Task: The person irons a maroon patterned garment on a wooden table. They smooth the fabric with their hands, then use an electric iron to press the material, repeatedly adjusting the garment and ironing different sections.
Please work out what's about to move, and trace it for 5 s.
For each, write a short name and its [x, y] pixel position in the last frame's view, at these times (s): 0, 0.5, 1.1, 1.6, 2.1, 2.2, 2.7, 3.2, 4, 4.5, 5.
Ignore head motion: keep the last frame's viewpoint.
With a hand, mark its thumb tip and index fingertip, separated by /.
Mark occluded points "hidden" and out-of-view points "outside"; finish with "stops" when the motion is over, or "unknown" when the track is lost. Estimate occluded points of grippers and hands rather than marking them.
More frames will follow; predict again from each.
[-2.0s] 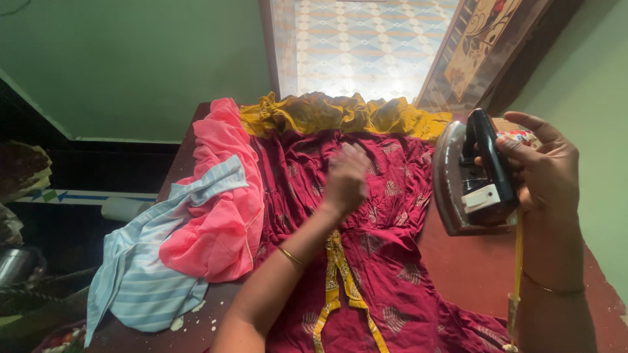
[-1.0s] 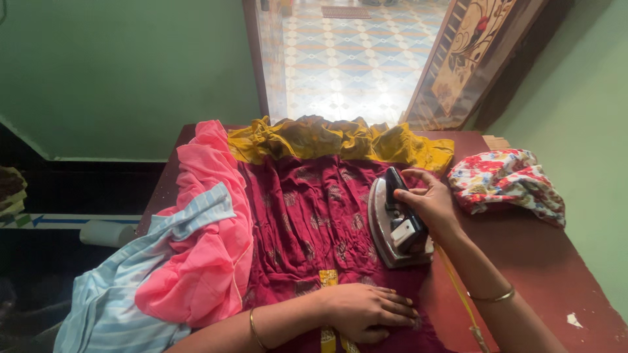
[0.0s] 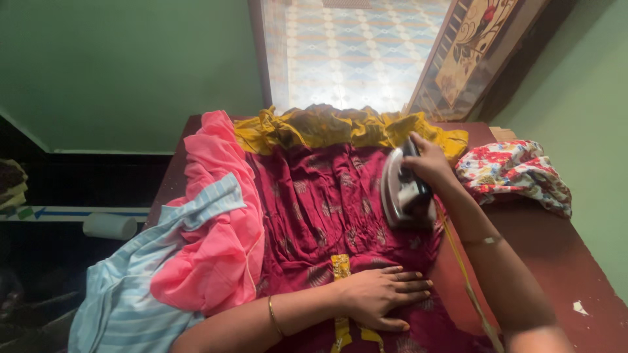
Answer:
electric iron with black handle: [407, 188] [433, 205] [436, 192] [400, 226] [368, 191] [362, 180] [364, 176] [395, 199] [425, 179] [380, 203] [364, 160]
maroon patterned dress with yellow hem: [345, 230] [346, 227] [349, 232] [349, 233] [347, 227] [346, 227] [346, 230] [364, 237] [371, 237] [373, 249] [368, 234]
left hand: [405, 329]/[430, 296] [409, 331]/[428, 297] [411, 336]/[432, 298] [412, 341]/[438, 317] [406, 335]/[433, 330] [409, 337]/[435, 330] [410, 339]/[437, 329] [432, 350]/[458, 344] [397, 256]/[392, 224] [403, 324]/[424, 304] [402, 322]/[429, 313]
right hand: [403, 161]/[411, 131] [431, 178]/[440, 147] [426, 166]/[428, 140] [377, 201]/[378, 178] [353, 163]/[356, 147] [351, 152]/[355, 142] [351, 148]/[356, 137] [382, 165]/[391, 160] [412, 145]/[413, 142] [373, 166]/[377, 148] [360, 125]/[362, 115]

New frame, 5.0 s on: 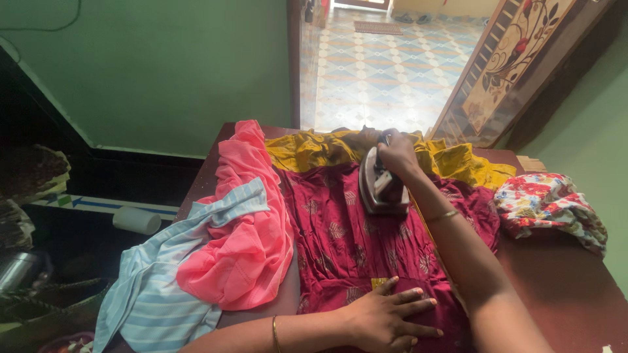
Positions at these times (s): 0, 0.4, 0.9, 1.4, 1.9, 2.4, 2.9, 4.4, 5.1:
electric iron with black handle: [384, 178] [384, 176] [382, 171] [386, 169] [444, 236] [435, 238] [414, 193] [382, 236] [362, 190]
maroon patterned dress with yellow hem: [383, 250] [383, 258] [382, 248] [386, 246] [383, 254] [383, 254] [383, 249] [396, 250] [391, 245]
left hand: [412, 342]/[440, 335] [413, 351]/[440, 343] [413, 347]/[438, 338] [417, 350]/[442, 336] outside outside outside/[444, 350] outside/[438, 351] outside
right hand: [381, 145]/[385, 136] [381, 141]/[386, 128] [378, 137]/[384, 124] [382, 134]/[396, 127] [421, 201]/[426, 180] [419, 199]/[432, 187] [405, 157]/[421, 148] [375, 194]/[377, 180] [353, 157]/[359, 140]

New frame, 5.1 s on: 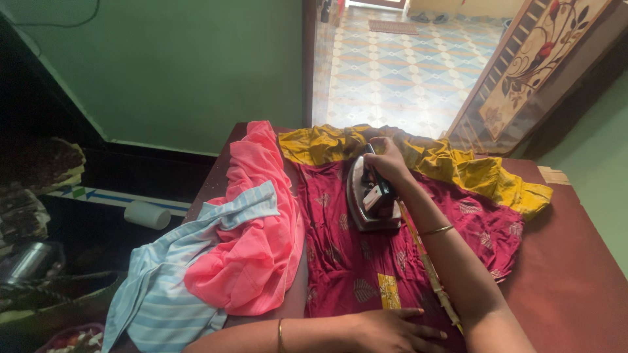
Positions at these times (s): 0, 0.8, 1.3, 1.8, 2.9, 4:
electric iron with black handle: [373, 192] [436, 228] [443, 226] [415, 262] [375, 219] [365, 173]
maroon patterned dress with yellow hem: [400, 250] [433, 274] [443, 278] [449, 270] [443, 273] [441, 269]
left hand: outside [366, 257]/[363, 234] [398, 312]/[401, 294] [413, 350]/[416, 320] [396, 340]/[411, 314] [398, 325]/[405, 297]
right hand: [366, 158]/[371, 141] [436, 190]/[443, 174] [438, 194]/[445, 177] [393, 238]/[385, 215] [367, 192]/[369, 173] [372, 159]/[382, 132]

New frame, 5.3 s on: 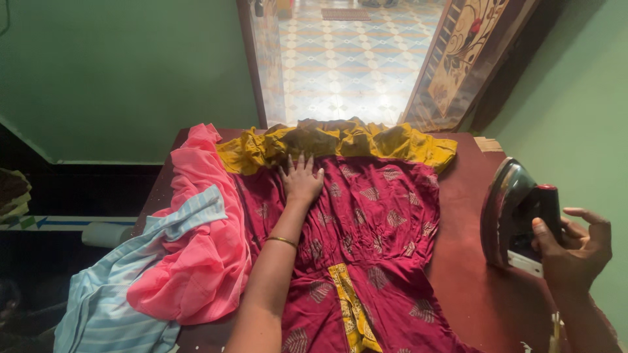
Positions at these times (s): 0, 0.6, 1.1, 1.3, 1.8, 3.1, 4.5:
electric iron with black handle: [520, 218] [532, 217] [549, 255] [551, 256] stops
maroon patterned dress with yellow hem: [342, 237] [342, 241] [348, 249] [346, 250] [348, 258] [340, 257] [341, 248]
left hand: [322, 169]/[310, 153] [326, 174]/[317, 157] [417, 279]/[429, 256] [412, 285]/[424, 262] [408, 346]/[428, 330] [332, 172]/[314, 161] [328, 129]/[321, 117]
right hand: [536, 225]/[565, 219] [553, 223]/[563, 233] [560, 277]/[563, 278] [555, 280]/[573, 277] [437, 285]/[433, 261] [401, 174]/[419, 171] [454, 157]/[454, 150]

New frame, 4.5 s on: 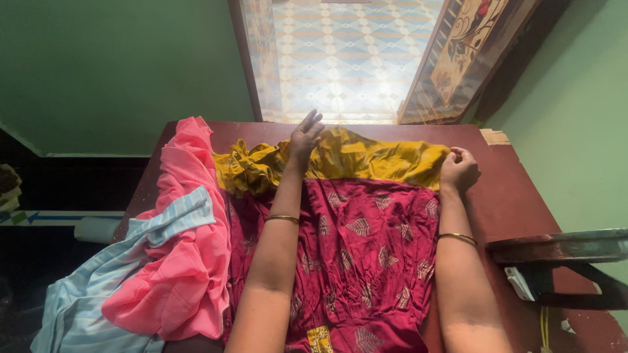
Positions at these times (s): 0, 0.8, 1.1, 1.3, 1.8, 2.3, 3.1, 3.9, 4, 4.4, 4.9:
electric iron with black handle: [559, 266] [559, 266] [559, 266] [559, 266] [559, 266] [559, 266] [559, 266] [425, 204] [410, 211] [399, 203] [418, 193]
maroon patterned dress with yellow hem: [336, 250] [334, 249] [334, 247] [333, 250] [334, 248] [336, 252] [332, 267] [331, 249] [333, 250] [332, 251] [337, 250]
left hand: [322, 125]/[315, 112] [342, 153]/[333, 134] [347, 141]/[347, 121] [369, 163]/[375, 146] [361, 162]/[355, 142] [363, 163]/[354, 141] [391, 337]/[418, 319] [391, 347]/[424, 340] [387, 345]/[420, 342] stops
right hand: [455, 155]/[456, 147] [415, 159]/[423, 145] [441, 152]/[436, 148] [443, 160]/[431, 156] [450, 139]/[436, 128] [421, 149]/[423, 135] [624, 308]/[598, 287] [420, 174]/[415, 166] [393, 186]/[393, 181] [375, 182]/[379, 176] [396, 169]/[405, 168]

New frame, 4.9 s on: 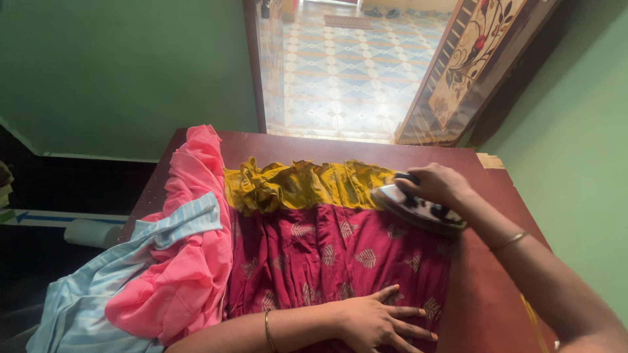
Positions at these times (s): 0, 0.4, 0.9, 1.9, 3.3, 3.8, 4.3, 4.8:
electric iron with black handle: [419, 206] [443, 198] [464, 183] [375, 228] [389, 185] [426, 206] [469, 221] [421, 243]
maroon patterned dress with yellow hem: [338, 260] [339, 260] [338, 256] [341, 266] [340, 262] [363, 279] [377, 287] [381, 287]
left hand: outside [393, 350]/outside [394, 344]/[417, 352] outside outside outside outside outside
right hand: [399, 182]/[407, 182] [426, 168]/[435, 167] [453, 149]/[467, 153] [352, 211]/[370, 207] [371, 151]/[388, 160] [409, 174]/[424, 179] [452, 190]/[470, 189] [410, 225]/[424, 219]

